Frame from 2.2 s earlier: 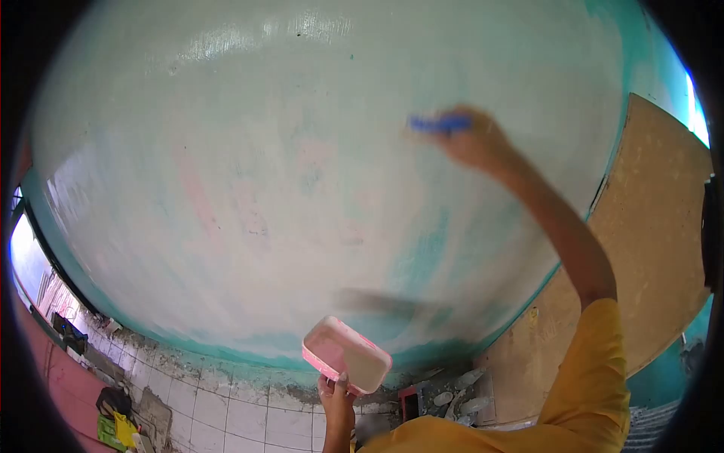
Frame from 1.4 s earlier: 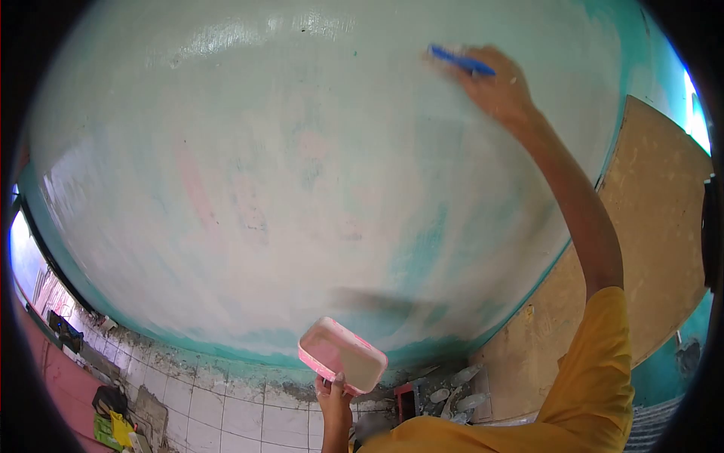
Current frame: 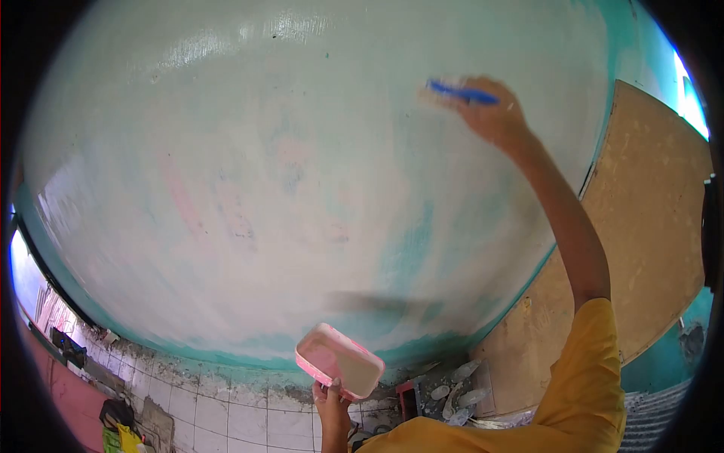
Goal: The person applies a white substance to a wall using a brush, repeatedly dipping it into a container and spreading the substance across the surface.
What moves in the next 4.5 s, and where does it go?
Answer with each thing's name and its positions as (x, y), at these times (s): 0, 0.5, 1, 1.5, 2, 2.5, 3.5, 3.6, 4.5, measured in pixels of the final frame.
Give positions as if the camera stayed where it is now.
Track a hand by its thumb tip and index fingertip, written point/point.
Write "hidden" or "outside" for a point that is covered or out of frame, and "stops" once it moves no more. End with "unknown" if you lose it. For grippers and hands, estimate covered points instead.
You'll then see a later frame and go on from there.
blue-handled paintbrush: (448, 92) (429, 217) (441, 130) (428, 28) (398, 161) (394, 239) (398, 307) (406, 321) (411, 364)
right hand: (453, 98)/(458, 87) (437, 220)/(422, 212) (454, 139)/(447, 126) (439, 36)/(429, 29) (414, 165)/(408, 159) (407, 245)/(390, 233) (396, 312)/(395, 298) (395, 325)/(397, 308) (400, 364)/(403, 356)

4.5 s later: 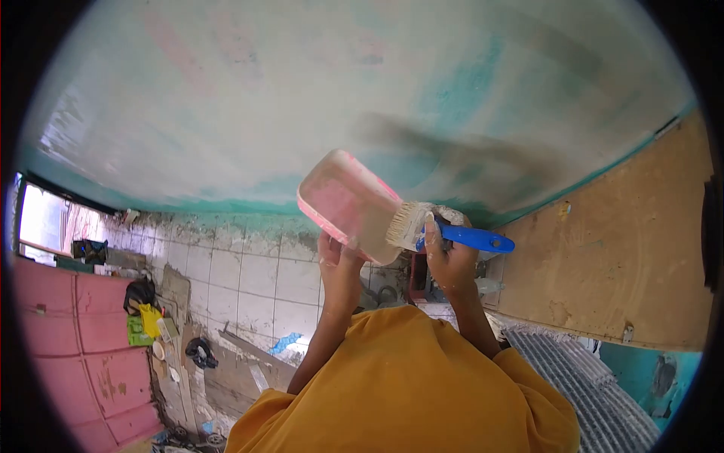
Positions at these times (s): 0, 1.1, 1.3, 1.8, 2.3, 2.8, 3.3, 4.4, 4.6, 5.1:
blue-handled paintbrush: (439, 231) (465, 142) (472, 132) (483, 118) (545, 15) (516, 78) (467, 145) (548, 23) (489, 116) (508, 44)
pink rectangular plastic container: (352, 206) (313, 177) (308, 181) (303, 182) (303, 180) (304, 180) (307, 180) (304, 174) (304, 173) (310, 180)
left hand: (357, 239)/(341, 219) (292, 189)/(300, 183) (287, 192)/(295, 187) (281, 194)/(291, 187) (280, 193)/(292, 185) (280, 193)/(291, 185) (283, 192)/(294, 186) (281, 185)/(293, 179) (281, 184)/(293, 178) (286, 191)/(297, 185)
right hand: (425, 229)/(431, 217) (473, 141)/(478, 138) (485, 127)/(480, 127) (491, 116)/(485, 114) (560, 13)/(555, 8) (523, 71)/(520, 74) (478, 139)/(469, 139) (561, 20)/(561, 14) (498, 115)/(495, 110) (516, 44)/(516, 40)

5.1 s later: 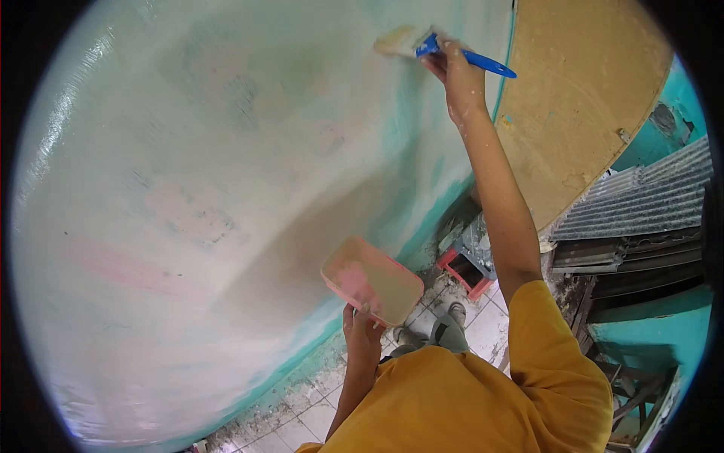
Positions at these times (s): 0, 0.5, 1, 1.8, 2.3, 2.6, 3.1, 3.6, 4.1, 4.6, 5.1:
blue-handled paintbrush: (433, 49) (429, 184) (424, 134) (420, 141) (417, 122) (416, 167) (423, 163) (415, 225) (414, 178) (415, 217) (417, 226)
pink rectangular plastic container: (371, 281) (365, 286) (366, 285) (367, 288) (368, 300) (380, 311) (402, 342) (394, 335) (386, 347) (392, 352) (404, 344)
left hand: (366, 306)/(361, 296) (360, 310)/(355, 301) (360, 309)/(357, 300) (362, 312)/(357, 301) (366, 325)/(360, 315) (383, 338)/(373, 327) (410, 366)/(399, 355) (398, 356)/(385, 341) (388, 367)/(380, 353) (397, 371)/(386, 357) (411, 362)/(397, 350)
right hand: (442, 44)/(432, 41) (436, 176)/(433, 172) (440, 139)/(433, 132) (438, 151)/(427, 146) (434, 124)/(424, 120) (434, 174)/(425, 168) (445, 166)/(433, 164) (427, 226)/(422, 223) (433, 193)/(424, 185) (426, 216)/(420, 215) (429, 231)/(423, 226)

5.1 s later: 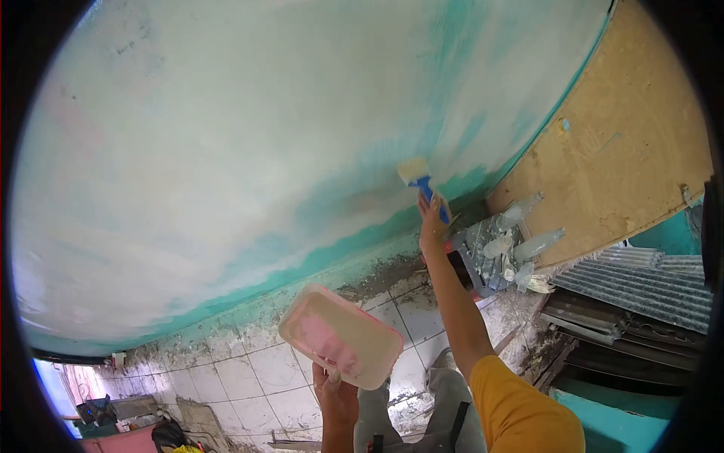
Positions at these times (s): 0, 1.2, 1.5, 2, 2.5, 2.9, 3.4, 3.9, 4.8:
blue-handled paintbrush: (422, 186) (459, 115) (443, 161) (485, 82) (451, 170) (495, 57) (466, 104) (442, 164) (421, 198)
pink rectangular plastic container: (340, 337) (357, 337) (364, 336) (377, 339) (367, 342) (354, 344) (325, 351) (291, 342) (307, 343)
left hand: (337, 372)/(328, 341) (357, 371)/(342, 339) (364, 372)/(344, 339) (378, 379)/(357, 341) (368, 385)/(348, 342) (350, 388)/(336, 345) (317, 395)/(311, 351) (276, 385)/(283, 340) (299, 376)/(295, 345)
right hand: (436, 197)/(430, 190) (481, 139)/(471, 131) (459, 175)/(453, 172) (515, 106)/(500, 102) (466, 175)/(458, 173) (529, 86)/(513, 73) (490, 111)/(479, 109) (465, 171)/(457, 166) (431, 208)/(430, 204)

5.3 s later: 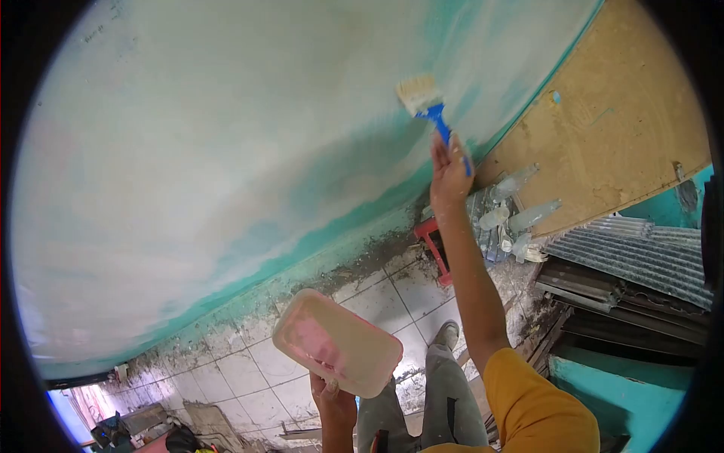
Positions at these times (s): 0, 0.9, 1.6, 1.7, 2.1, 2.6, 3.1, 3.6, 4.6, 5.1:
blue-handled paintbrush: (433, 114) (445, 120) (463, 105) (460, 110) (425, 177) (441, 132) (435, 127) (408, 186) (401, 181) (389, 173)
pink rectangular plastic container: (337, 343) (358, 341) (369, 343) (370, 343) (376, 343) (386, 338) (392, 350) (362, 350) (341, 355) (329, 365)
left hand: (337, 380)/(322, 347) (362, 377)/(340, 348) (376, 379)/(351, 351) (379, 379)/(351, 349) (387, 378)/(357, 350) (396, 377)/(364, 345) (408, 386)/(373, 358) (368, 387)/(342, 357) (344, 392)/(325, 361) (331, 404)/(313, 368)
right hand: (459, 138)/(449, 131) (471, 145)/(462, 139) (487, 133)/(476, 127) (483, 137)/(472, 130) (443, 182)/(436, 181) (464, 154)/(454, 150) (459, 148)/(449, 145) (423, 194)/(418, 193) (416, 190)/(411, 188) (409, 194)/(400, 190)

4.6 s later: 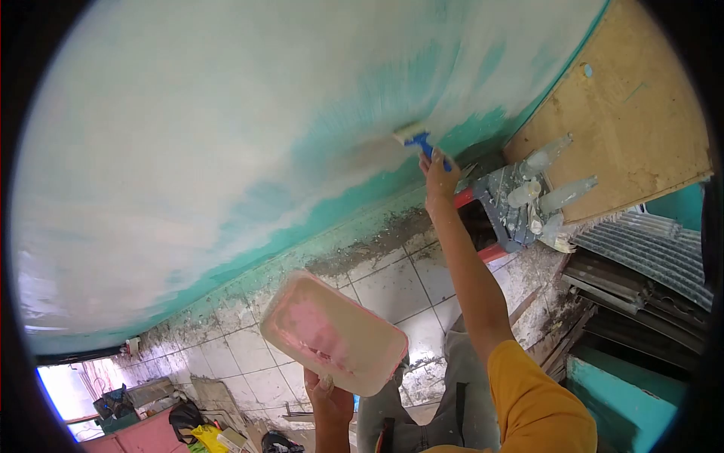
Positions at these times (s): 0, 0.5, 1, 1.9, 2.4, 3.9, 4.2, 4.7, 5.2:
blue-handled paintbrush: (420, 140) (405, 128) (393, 71) (372, 60) (383, 178) hidden hidden hidden hidden
pink rectangular plastic container: (334, 333) (317, 344) (301, 350) (290, 358) (283, 359) (675, 373) (672, 373) (654, 377) (513, 306)
left hand: (328, 378)/(316, 338) (311, 390)/(301, 346) (291, 397)/(286, 351) (283, 401)/(280, 357) (278, 402)/(275, 359) unknown
right hand: (437, 150)/(431, 150) (427, 151)/(417, 148) (428, 97)/(420, 93) (406, 100)/(396, 91) (398, 184)/(395, 181) unknown

